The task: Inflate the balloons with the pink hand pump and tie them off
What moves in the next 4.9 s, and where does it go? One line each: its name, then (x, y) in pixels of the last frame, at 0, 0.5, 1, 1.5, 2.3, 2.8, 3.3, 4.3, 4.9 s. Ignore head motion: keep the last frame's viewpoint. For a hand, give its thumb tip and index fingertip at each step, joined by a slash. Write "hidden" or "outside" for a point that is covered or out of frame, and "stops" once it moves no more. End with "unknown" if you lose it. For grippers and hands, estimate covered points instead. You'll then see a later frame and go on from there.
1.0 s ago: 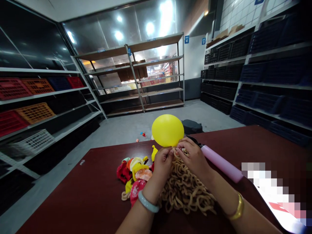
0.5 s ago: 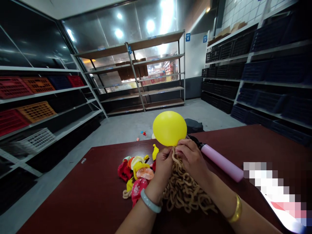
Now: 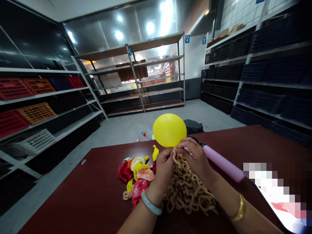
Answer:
inflated yellow balloon: (170, 131) (169, 132) (170, 125) (168, 129) (169, 132) (174, 130) (165, 126) hidden hidden
red balloon: hidden hidden hidden hidden hidden hidden (159, 164) (158, 164) (164, 145)
tan elastic hair tie: (175, 153) (176, 153) (174, 151) (180, 153) (182, 153) (175, 151) (168, 143) hidden hidden
left hand: (177, 151)/(181, 151) (176, 152)/(178, 156) (172, 147)/(174, 150) (177, 149)/(179, 152) (182, 151)/(183, 159) (177, 151)/(180, 153) unknown
right hand: (180, 149)/(179, 148) (180, 149)/(180, 151) (178, 146)/(176, 146) (179, 144)/(176, 144) (184, 142)/(182, 143) (175, 149)/(173, 149) (167, 137)/(168, 140) (165, 156)/(162, 155) (170, 143)/(172, 143)

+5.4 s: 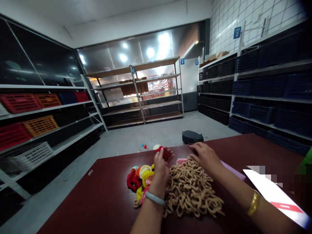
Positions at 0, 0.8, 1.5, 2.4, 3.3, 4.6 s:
red balloon: (164, 152) (145, 150) (150, 148) (157, 145) (162, 146) (136, 157)
pink hand pump: (224, 167) (192, 163) (194, 162) (196, 160) (197, 160) (181, 165)
left hand: (164, 148)/(166, 148) (148, 147)/(148, 143) (153, 146)/(154, 142) (167, 148)/(166, 144) (172, 149)/(172, 147) (144, 147)/(149, 156)
right hand: (191, 156)/(190, 148) (182, 163)/(180, 149) (185, 165)/(182, 152) (186, 164)/(183, 151) (185, 162)/(183, 150) (182, 171)/(173, 156)

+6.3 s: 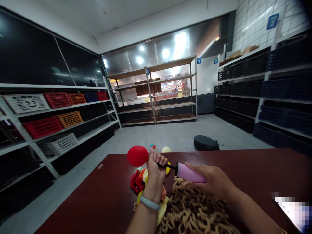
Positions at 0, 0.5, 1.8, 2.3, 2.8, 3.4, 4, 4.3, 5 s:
red balloon: (137, 156) (124, 159) (123, 157) (145, 158) (131, 157) (132, 158) (134, 156) (117, 158) (145, 159)
pink hand pump: (194, 174) (201, 171) (202, 170) (198, 173) (199, 172) (200, 172) (192, 170) (198, 165) (199, 172)
left hand: (153, 149)/(155, 160) (140, 148)/(142, 159) (142, 147)/(143, 158) (163, 152)/(166, 162) (151, 150)/(151, 160) (152, 150)/(154, 161) (155, 150)/(158, 160) (141, 147)/(142, 157) (168, 153)/(170, 164)
right hand: (196, 183)/(187, 163) (205, 177)/(198, 159) (204, 177)/(198, 159) (199, 180)/(194, 162) (204, 172)/(199, 163) (199, 181)/(200, 166) (186, 174)/(189, 164) (194, 168)/(195, 161) (194, 175)/(193, 166)

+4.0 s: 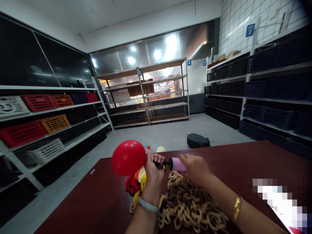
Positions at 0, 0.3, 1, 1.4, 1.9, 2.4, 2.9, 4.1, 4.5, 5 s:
red balloon: (129, 157) (110, 160) (139, 160) (118, 155) (127, 157) (135, 154) (113, 158) (109, 163) (132, 154) (124, 154)
pink hand pump: (185, 166) (190, 161) (191, 168) (192, 163) (195, 165) (190, 167) (196, 162) (195, 163) (193, 164) (191, 165)
left hand: (149, 149)/(152, 160) (135, 148)/(137, 158) (161, 151)/(165, 162) (142, 147)/(144, 158) (150, 148)/(153, 159) (157, 149)/(159, 160) (139, 148)/(142, 159) (135, 148)/(139, 159) (158, 148)/(160, 159) (152, 147)/(153, 158)
right hand: (180, 170)/(182, 161) (186, 165)/(188, 157) (187, 171)/(186, 162) (190, 166)/(190, 157) (188, 169)/(189, 158) (184, 170)/(185, 160) (192, 167)/(192, 156) (191, 166)/(192, 156) (187, 168)/(189, 159) (186, 169)/(188, 159)

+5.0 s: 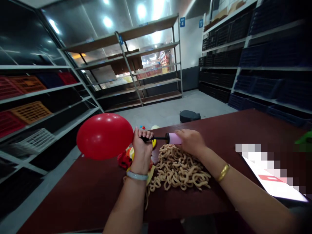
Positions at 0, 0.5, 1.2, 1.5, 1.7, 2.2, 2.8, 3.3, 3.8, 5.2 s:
red balloon: (105, 136) (102, 140) (85, 148) (90, 147) (111, 139) (96, 146) (113, 142) (91, 148) (104, 142) (119, 140)
left hand: (137, 126)/(140, 137) (134, 127)/(138, 137) (119, 129)/(126, 140) (124, 129)/(131, 138) (142, 129)/(147, 138) (128, 129)/(134, 140) (145, 130)/(149, 139) (126, 130)/(130, 140) (134, 129)/(140, 139) (151, 131)/(156, 140)

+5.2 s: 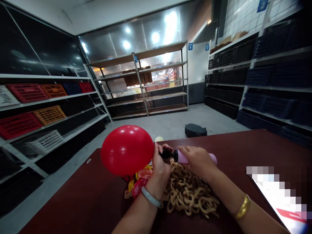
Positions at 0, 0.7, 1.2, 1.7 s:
red balloon: (127, 150) (123, 144) (121, 146) (107, 156)
pink hand pump: (191, 157) (188, 162) (187, 165) (190, 168)
left hand: (158, 144)/(162, 153) (151, 141)/(154, 149) (153, 143)/(154, 151) (138, 142)/(140, 147)
right hand: (183, 162)/(178, 149) (177, 164)/(172, 153) (177, 170)/(171, 156) (177, 168)/(172, 155)

